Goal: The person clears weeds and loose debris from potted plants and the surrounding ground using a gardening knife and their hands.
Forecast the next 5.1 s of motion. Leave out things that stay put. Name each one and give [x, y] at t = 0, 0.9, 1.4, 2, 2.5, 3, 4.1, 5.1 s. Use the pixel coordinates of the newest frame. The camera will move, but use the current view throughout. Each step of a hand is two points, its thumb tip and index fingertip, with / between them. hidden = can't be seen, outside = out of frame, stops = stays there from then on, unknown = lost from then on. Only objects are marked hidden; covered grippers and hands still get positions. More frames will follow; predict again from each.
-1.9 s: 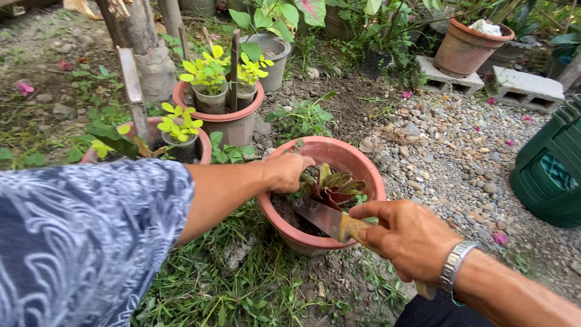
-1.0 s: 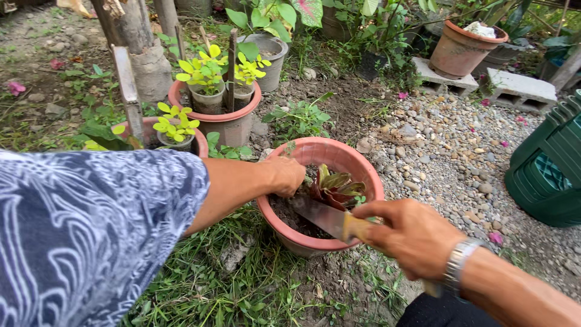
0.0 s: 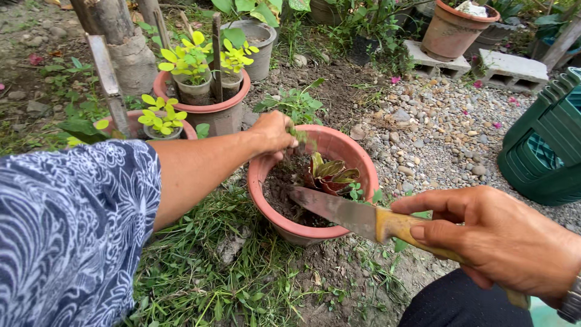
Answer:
large knife with yellowish handle: [381, 224] [381, 194] [389, 127] [399, 132] [462, 112] [416, 139] [440, 124] [419, 163]
small bunch of weeds with a long leafy stem: [299, 137] [302, 158] [298, 154] [299, 145] [311, 189] [335, 211] [355, 199] [335, 212]
left hand: [294, 143]/[294, 135] [285, 160]/[291, 158] [282, 150]/[294, 145] [289, 152]/[293, 143] [301, 208]/[301, 201] [323, 218]/[321, 211] [348, 216]/[354, 196] [333, 229]/[322, 199]
right hand: [407, 225]/[398, 215] [412, 197]/[404, 187] [414, 110]/[407, 101] [419, 122]/[411, 115] [480, 89]/[469, 86] [431, 120]/[419, 118] [454, 111]/[452, 101] [418, 160]/[417, 153]

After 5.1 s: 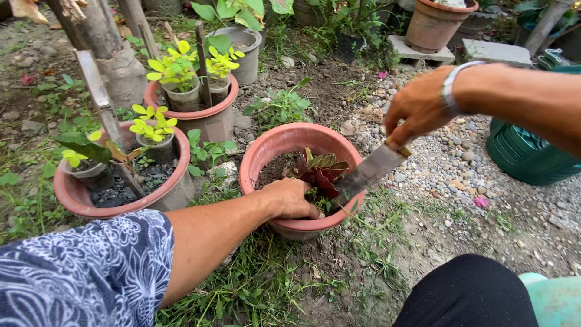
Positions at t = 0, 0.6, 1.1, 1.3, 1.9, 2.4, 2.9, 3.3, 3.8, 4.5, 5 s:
large knife with yellowish handle: [396, 149] [406, 147] [423, 140] [438, 134] [443, 138] [449, 114] [440, 121] [427, 124] [432, 115] [435, 128] [422, 114]
small bunch of weeds with a long leafy stem: [322, 203] [309, 189] [304, 198] [315, 201] [320, 199] [363, 187] [365, 181] [337, 205] [283, 148] [305, 151] [258, 144]
left hand: [319, 220]/[310, 193] [306, 195]/[304, 190] [296, 215]/[282, 204] [307, 215]/[299, 211] [300, 207]/[306, 208] [351, 197]/[354, 189] [340, 186]/[341, 186] [318, 211]/[323, 210] [277, 151]/[287, 147] [307, 159]/[309, 156] [266, 132]/[264, 129]
right hand: [394, 147]/[394, 140] [388, 155]/[396, 148] [403, 146]/[411, 140] [420, 137]/[430, 132] [426, 138]/[438, 135] [437, 118]/[448, 113] [425, 124]/[431, 115] [411, 126]/[419, 116] [418, 116]/[430, 109] [420, 128]/[437, 128] [405, 115]/[421, 112]

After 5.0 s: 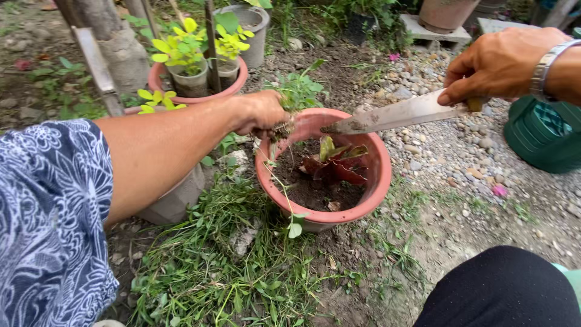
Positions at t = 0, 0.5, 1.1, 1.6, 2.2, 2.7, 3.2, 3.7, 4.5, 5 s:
large knife with yellowish handle: [463, 102] [507, 76] [469, 138] [451, 160] [463, 164] [462, 164] [420, 210] [349, 265] [308, 264] [278, 264]
small bunch of weeds with a long leafy stem: [280, 134] [307, 183] [328, 207] [284, 141] [310, 162] [328, 191] [245, 176] [237, 216] hidden hidden
pile of pulled grass and weeds: [227, 262] [227, 262] [227, 262] [227, 262] [227, 262] [227, 262] [227, 262] [233, 285] [212, 303] [196, 313]
left hand: [289, 122]/[286, 119] [287, 182]/[290, 175] [316, 211]/[336, 193] [292, 147]/[289, 147] [299, 169]/[299, 169] [317, 200]/[326, 194] [254, 184]/[246, 178] [233, 226]/[230, 217] [225, 244]/[235, 224] [217, 242]/[213, 232]
right hand: [444, 103]/[460, 99] [481, 78]/[501, 69] [444, 142]/[460, 142] [429, 157]/[443, 162] [448, 161]/[456, 160] [445, 165]/[453, 164] [401, 199]/[409, 208] [337, 252]/[348, 255] [304, 263]/[294, 236] [297, 280]/[293, 259]

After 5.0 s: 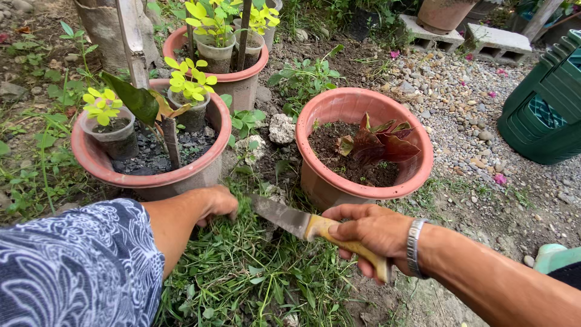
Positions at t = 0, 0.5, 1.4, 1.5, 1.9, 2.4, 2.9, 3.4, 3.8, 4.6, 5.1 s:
large knife with yellowish handle: [313, 227] [298, 225] [288, 212] [302, 218] [306, 231] [345, 233] [332, 250] [305, 237] [303, 240] [340, 247] [337, 267]
pile of pulled grass and weeds: [250, 263] [256, 254] [256, 254] [256, 254] [263, 253] [275, 268] [283, 278] [280, 286] [284, 275] [284, 284] [265, 317]
left hand: [234, 216]/[227, 208] [235, 176]/[228, 153] [243, 165]/[239, 159] [246, 165]/[242, 159] [246, 201]/[242, 181] [233, 215]/[238, 198] [242, 251]/[225, 221] [222, 217]/[219, 205] [228, 229]/[222, 212] [216, 242]/[190, 212] [202, 258]/[200, 249]
right hand: [337, 239]/[326, 224] [313, 229]/[303, 221] [298, 218]/[293, 205] [311, 223]/[309, 208] [315, 235]/[306, 215] [362, 234]/[350, 217] [340, 253]/[327, 236] [330, 236]/[316, 237] [333, 245]/[317, 243] [347, 250]/[344, 237] [348, 271]/[339, 249]

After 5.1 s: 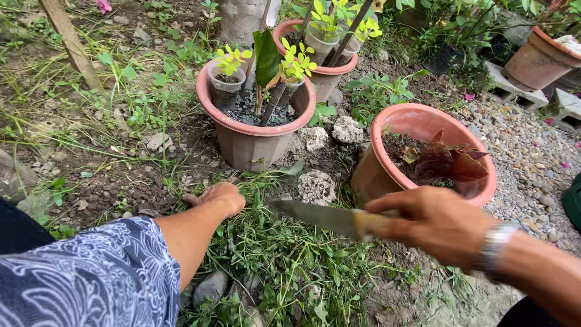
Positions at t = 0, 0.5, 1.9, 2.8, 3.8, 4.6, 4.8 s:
large knife with yellowish handle: [360, 223] [333, 224] [320, 225] [326, 231] [356, 222] [334, 254] [325, 250]
pile of pulled grass and weeds: [286, 250] [266, 264] [266, 264] [263, 259] [258, 253] stops
left hand: [235, 204]/[234, 198] [263, 190]/[269, 174] [258, 197]/[265, 187] [259, 215]/[263, 195] [235, 189]/[239, 191] [253, 203]/[262, 199] [253, 189]/[262, 181]
right hand: [370, 225]/[363, 212] [345, 226]/[346, 213] [327, 231]/[327, 215] [338, 236]/[332, 223] [380, 219]/[374, 211] [342, 259]/[339, 242] [345, 265]/[335, 240]

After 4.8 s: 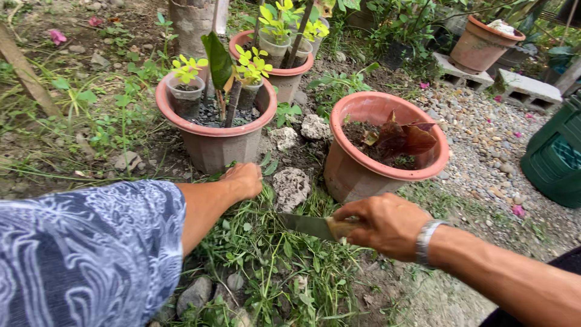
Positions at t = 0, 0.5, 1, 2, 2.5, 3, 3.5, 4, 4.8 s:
large knife with yellowish handle: [332, 228] [374, 231] [370, 234] [327, 231] [300, 226] [269, 219] [244, 218] [239, 216] [169, 180]
pile of pulled grass and weeds: [263, 247] [260, 254] [264, 250] [261, 252] [256, 248] [237, 237] [194, 229] [185, 233] [133, 214]
left hand: [253, 187]/[260, 179] [267, 212]/[275, 194] [247, 207]/[247, 206] [240, 202]/[239, 199] [235, 203]/[236, 200] [224, 201]/[223, 200] [197, 199]/[200, 192] [176, 223]/[184, 209] [100, 184]/[120, 172]
right hand: [352, 238]/[340, 218] [388, 234]/[382, 226] [384, 238]/[374, 222] [333, 233]/[327, 218] [299, 231]/[297, 216] [270, 222]/[268, 211] [252, 222]/[253, 212] [241, 217]/[240, 203] [168, 179]/[170, 167]

